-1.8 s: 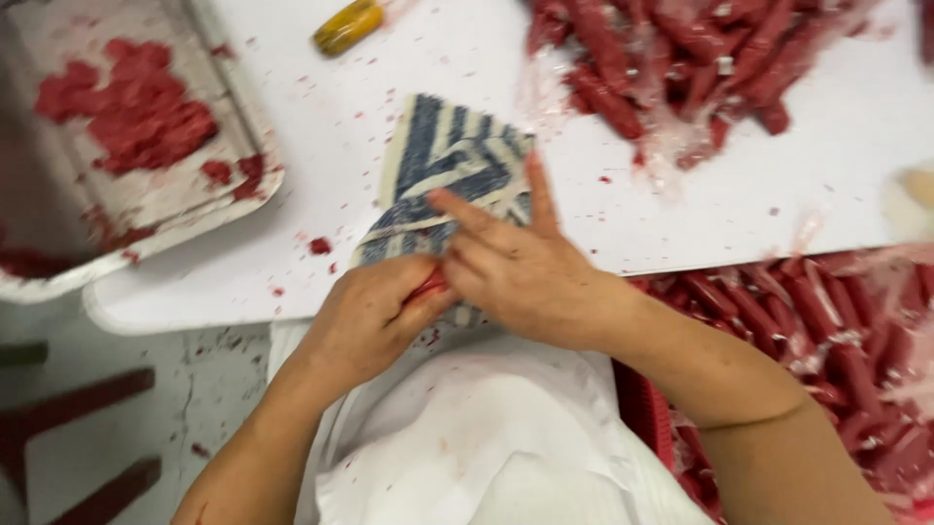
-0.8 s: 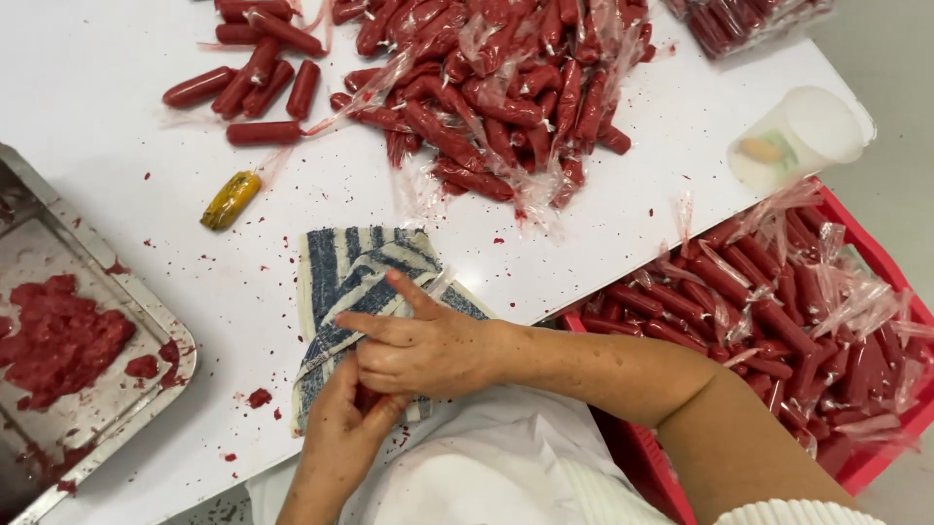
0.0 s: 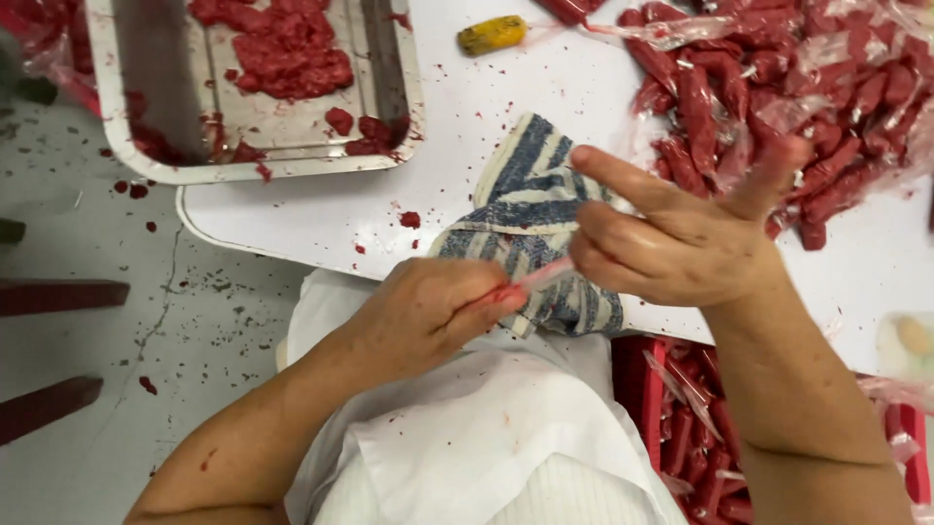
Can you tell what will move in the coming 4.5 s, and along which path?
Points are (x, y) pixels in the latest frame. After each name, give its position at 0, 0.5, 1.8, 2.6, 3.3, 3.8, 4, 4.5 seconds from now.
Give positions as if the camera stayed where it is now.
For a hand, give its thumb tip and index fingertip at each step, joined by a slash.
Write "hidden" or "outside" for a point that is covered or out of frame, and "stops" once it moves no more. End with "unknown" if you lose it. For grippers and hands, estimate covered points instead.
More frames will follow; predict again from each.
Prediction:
red sausage in clear plastic casing: (489, 299) (405, 312) (525, 255) (514, 321) (546, 244) (557, 251) (550, 243) (548, 245)
left hand: (511, 298)/(481, 315) (385, 303)/(410, 329) (458, 235)/(498, 248) (556, 294)/(556, 287) (534, 228)/(554, 241) (586, 303)/(578, 239) (596, 290)/(565, 238) (586, 269)/(555, 244)
right hand: (604, 188)/(604, 213) (331, 14)/outside (513, 264)/(530, 270) (592, 302)/(594, 302) (592, 248)/(577, 252) (587, 260)/(568, 256) (579, 270)/(561, 246) (575, 261)/(558, 241)

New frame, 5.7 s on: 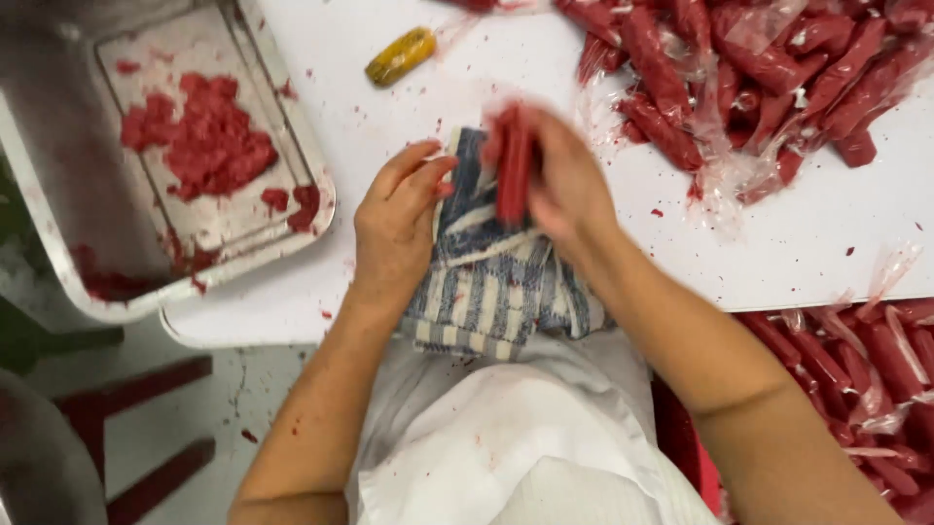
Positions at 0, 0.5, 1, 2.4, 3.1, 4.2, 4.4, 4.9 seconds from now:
red sausage in clear plastic casing: (514, 168) outside outside hidden hidden hidden hidden hidden
red sausage in clear plastic casing: hidden hidden outside (559, 283) (544, 293) (498, 288) (530, 367) (473, 317)
left hand: (439, 185)/(450, 161) (469, 208)/(476, 176) (536, 257)/(540, 231) (587, 288)/(557, 191) (606, 221)/(584, 244) (468, 359)/(477, 375) (480, 404)/(486, 421) (517, 302)/(530, 303)
right hand: (526, 104)/(506, 117) (661, 180)/(662, 145) (925, 86)/outside (619, 218)/(610, 235) (550, 266)/(529, 272) (484, 353)/(474, 345) (543, 393)/(524, 410) (532, 282)/(531, 278)

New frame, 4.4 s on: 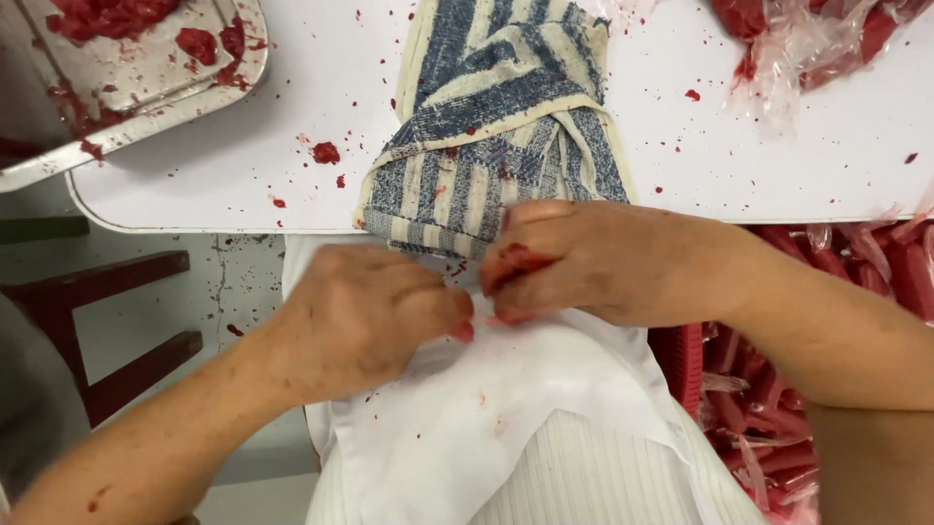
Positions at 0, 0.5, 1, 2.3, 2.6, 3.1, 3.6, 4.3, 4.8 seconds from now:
red sausage in clear plastic casing: (511, 262) (440, 195) (482, 148) (530, 151) (531, 73) outside outside hidden hidden
red sausage in clear plastic casing: hidden hidden hidden hidden hidden outside outside (630, 181) (585, 178)
left hand: (450, 305)/(456, 324) (501, 182)/(517, 184) (478, 145)/(483, 176) (522, 152)/(534, 148) (421, 1)/(423, 5) (474, 85)/(477, 34) (544, 136)/(549, 110) (538, 186)/(567, 149) (561, 184)/(571, 123)
right hand: (525, 294)/(501, 314) (521, 151)/(520, 147) (517, 141)/(498, 169) (493, 175)/(484, 155) outside/(530, 11) (704, 7)/outside outside (840, 91)/outside (733, 29)/(680, 78)

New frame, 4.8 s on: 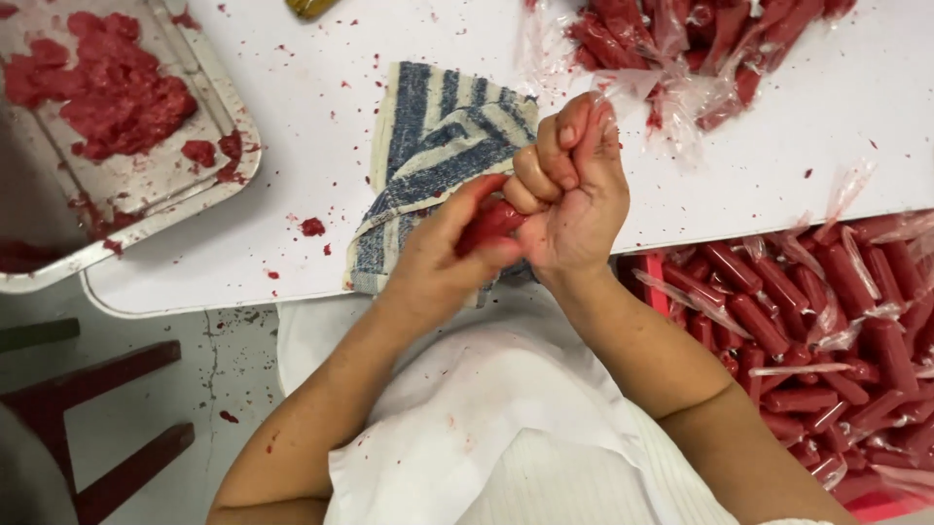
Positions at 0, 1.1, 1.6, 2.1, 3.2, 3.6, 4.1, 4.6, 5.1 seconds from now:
red sausage in clear plastic casing: (493, 222) (396, 239) (249, 317) (55, 413) (545, 175) (468, 221) (445, 200) (441, 213) (475, 213)
left hand: (502, 231)/(505, 182) (442, 245)/(428, 255) (350, 309)/(336, 321) (189, 386)/(225, 392) (317, 221)/(351, 174) (441, 307)/(449, 316) (497, 245)/(504, 262) (453, 227)/(444, 219) (508, 244)/(477, 209)
right hand: (597, 107)/(570, 143) (469, 188)/(472, 217) (367, 231)/(376, 212) outside/(33, 1) (506, 188)/(504, 209) (484, 281)/(464, 283) (497, 212)/(498, 222) (467, 215)/(461, 232) (485, 202)/(476, 194)

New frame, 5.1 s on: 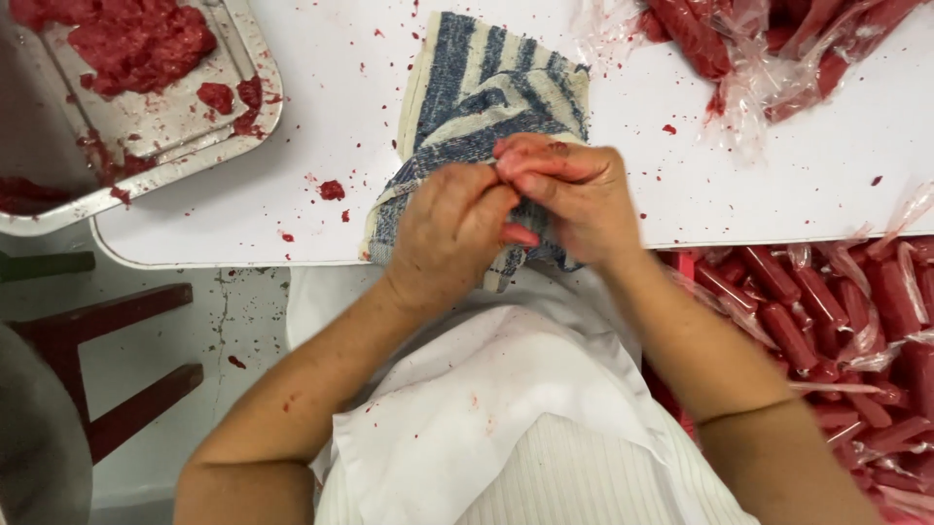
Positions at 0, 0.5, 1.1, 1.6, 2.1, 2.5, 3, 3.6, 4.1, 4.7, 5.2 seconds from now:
red sausage in clear plastic casing: (511, 197) (506, 180) outside outside hidden hidden hidden hidden hidden hidden hidden
red sausage in clear plastic casing: hidden hidden hidden hidden outside (546, 147) (523, 172) (468, 211) (386, 263) (171, 380) (362, 226)
left hand: (539, 230)/(510, 189) (508, 183)/(529, 188) (446, 110)/(441, 39) (498, 189)/(516, 153) (563, 132)/(556, 31) (569, 212)/(568, 187) (529, 206)/(518, 185) (489, 216)/(456, 233) (403, 303)/(410, 246) (172, 392)/(209, 363) (324, 250)/(378, 236)
right hand: (519, 181)/(510, 172) (505, 197)/(496, 173) outside (737, 52)/(706, 36) (657, 7)/outside (668, 145)/(650, 6) (630, 108)/(623, 2) (517, 176)/(514, 190) (469, 126)/(433, 180) (48, 46)/(95, 24) (348, 228)/(345, 248)

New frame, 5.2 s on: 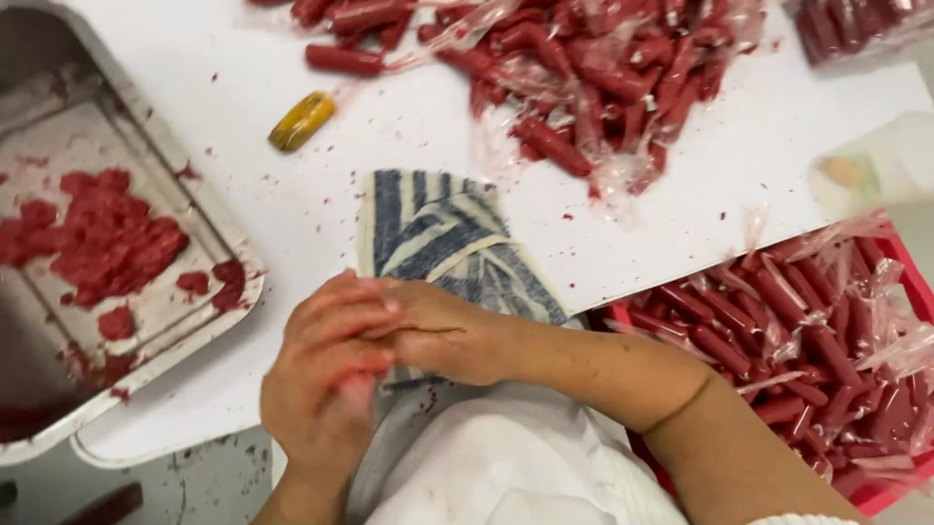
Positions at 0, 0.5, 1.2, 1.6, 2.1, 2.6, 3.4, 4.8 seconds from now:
red sausage in clear plastic casing: (372, 343) (525, 228) (477, 370) (433, 249) (462, 293) (486, 250) outside hidden
left hand: (353, 367)/(388, 346) (368, 335)/(399, 312) (467, 337)/(478, 330) (461, 296)/(467, 300) (501, 340)/(459, 286) (467, 266)/(443, 240) (407, 241)/(380, 187) (485, 269)/(478, 265)
right hand: (360, 347)/(355, 366) (492, 268)/(487, 279) (508, 345)/(504, 340) (475, 266)/(466, 272) (474, 295)/(464, 303) (464, 263)/(482, 231) outside (584, 201)/(612, 110)

